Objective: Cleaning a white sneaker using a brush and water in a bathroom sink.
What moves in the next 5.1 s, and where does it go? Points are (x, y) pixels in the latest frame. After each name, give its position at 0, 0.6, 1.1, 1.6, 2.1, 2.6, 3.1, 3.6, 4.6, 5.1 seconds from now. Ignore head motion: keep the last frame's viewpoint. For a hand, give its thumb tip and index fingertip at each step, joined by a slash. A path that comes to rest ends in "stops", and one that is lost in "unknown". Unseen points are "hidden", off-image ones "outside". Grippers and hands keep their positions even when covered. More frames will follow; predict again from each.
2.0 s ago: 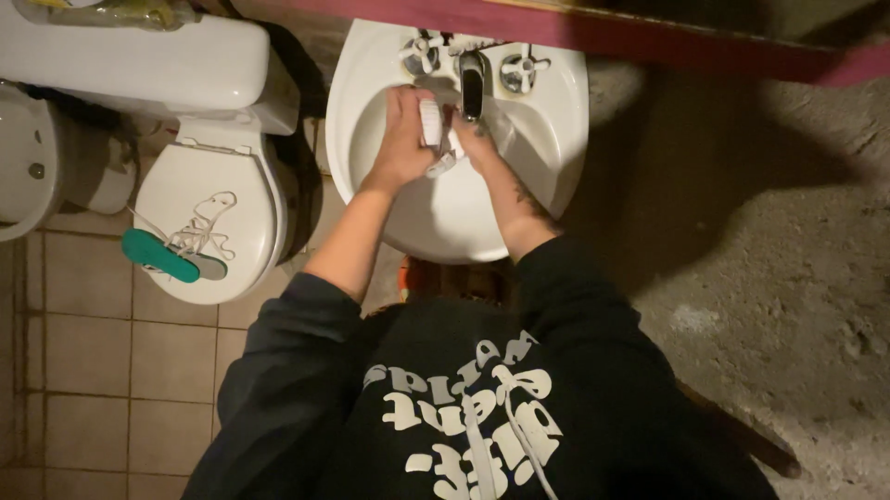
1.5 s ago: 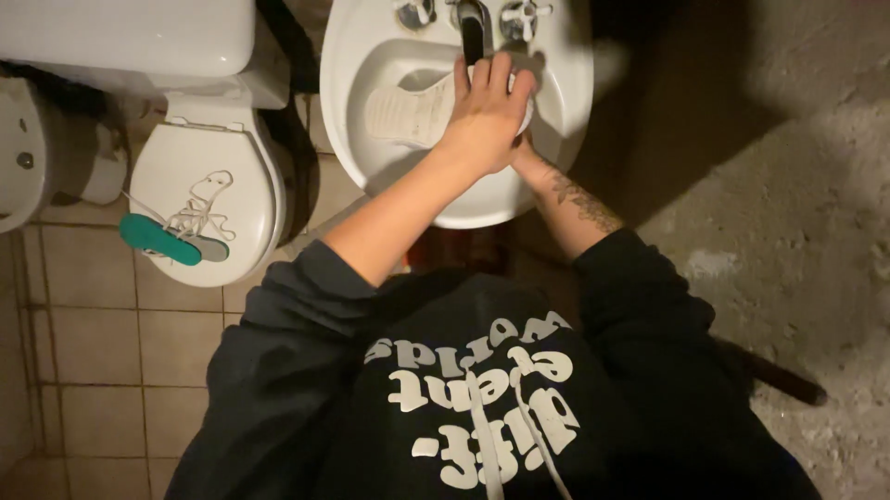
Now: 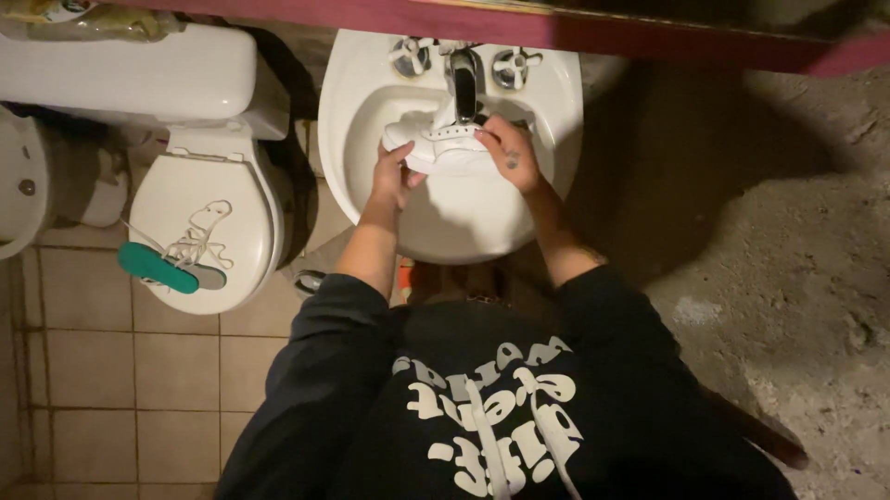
white sneaker: (445, 146) (398, 131) (425, 139) (410, 96) (447, 89) (500, 106) (490, 132) (489, 133) (467, 131) (484, 119)
left hand: (411, 136)/(387, 131) (368, 128)/(315, 112) (370, 120)/(365, 126) (421, 120)/(436, 128) (470, 106)/(487, 114) (516, 120)/(531, 128) (461, 132)/(479, 139) (444, 123)/(463, 131) (463, 143)/(433, 109) (446, 105)/(459, 102)
right hand: (474, 133)/(482, 137) (440, 109)/(442, 107) (463, 124)/(466, 132) (461, 82)/(453, 92) (540, 88)/(518, 102) (572, 115)/(538, 123) (544, 114)/(511, 137) (519, 121)/(505, 139) (503, 101)/(511, 112) (522, 104)/(531, 110)

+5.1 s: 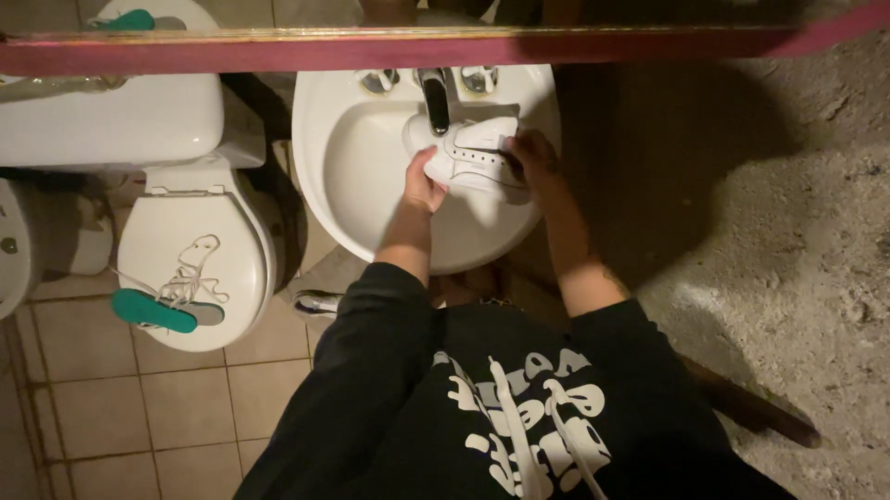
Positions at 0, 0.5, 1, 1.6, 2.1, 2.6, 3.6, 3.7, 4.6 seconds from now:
white sneaker: (470, 156) (463, 152) (412, 152) (437, 161) (427, 146) (398, 156) (389, 144) (395, 140) (434, 146)
left hand: (431, 146)/(443, 139) (403, 112)/(424, 120) (424, 161)/(395, 100) (474, 208)/(490, 142) (472, 184)/(468, 115) (413, 174)/(372, 118) (447, 181)/(443, 105) (460, 175)/(461, 101) (445, 140)/(401, 92)
right hand: (506, 140)/(515, 143) (495, 130)/(503, 147) (451, 146)/(432, 148) (475, 141)/(458, 138) (467, 138)/(450, 134) (433, 133)/(440, 126) (425, 152)/(423, 142) (433, 151)/(429, 144) (511, 145)/(474, 146)

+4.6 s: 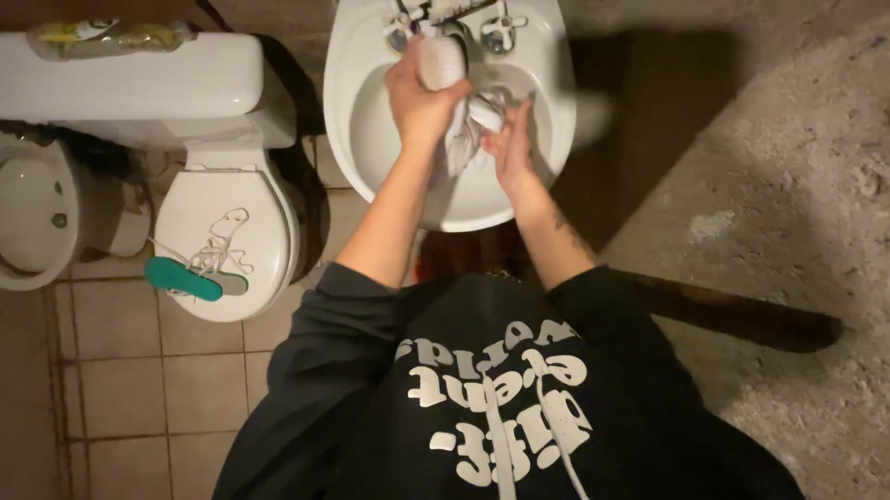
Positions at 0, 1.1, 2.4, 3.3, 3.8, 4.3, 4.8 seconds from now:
white sneaker: (453, 100) (433, 145) (431, 136) (431, 129) (467, 111) (497, 101) (520, 99)
left hand: (464, 87)/(423, 39) (387, 144)/(418, 149) (395, 154)/(430, 142) (461, 126)/(407, 124) (417, 107)/(432, 105) (464, 99)/(498, 98) (503, 111)/(506, 105)
right hand: (529, 101)/(492, 109) (495, 129)/(481, 138) (499, 110)/(486, 128) (468, 99)/(467, 112) (522, 83)/(510, 96) (558, 68)/(524, 90) (603, 71)/(570, 66)

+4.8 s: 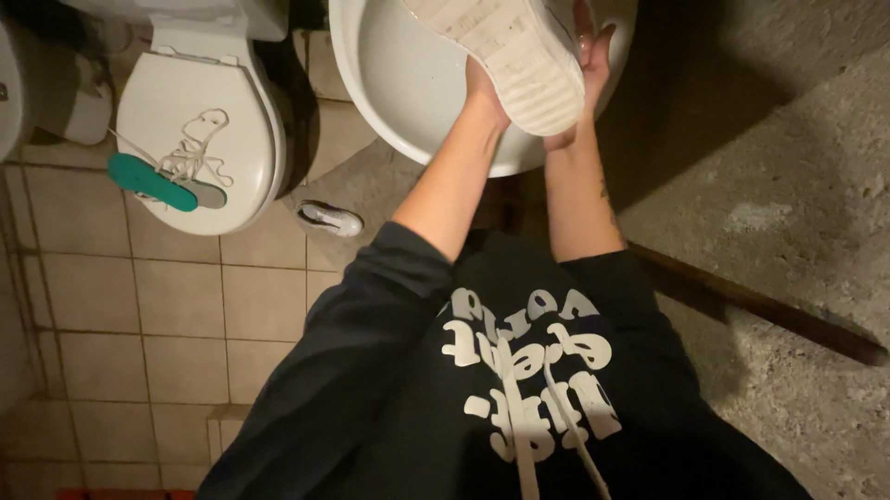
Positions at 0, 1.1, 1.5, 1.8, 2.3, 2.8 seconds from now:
white sneaker: (508, 49) (429, 59) (392, 61) (418, 90) (440, 61) (471, 48)
left hand: (480, 66)/(489, 55) (413, 48)/(409, 52) (420, 124)/(329, 44) (386, 110)/(386, 39) (413, 52)/outside (416, 111)/(386, 18)
right hand: (611, 26)/(574, 13) (545, 1)/(519, 15) (489, 32)/(438, 46) (470, 55)/(445, 65) (482, 84)/(500, 78) (541, 70)/(536, 69)

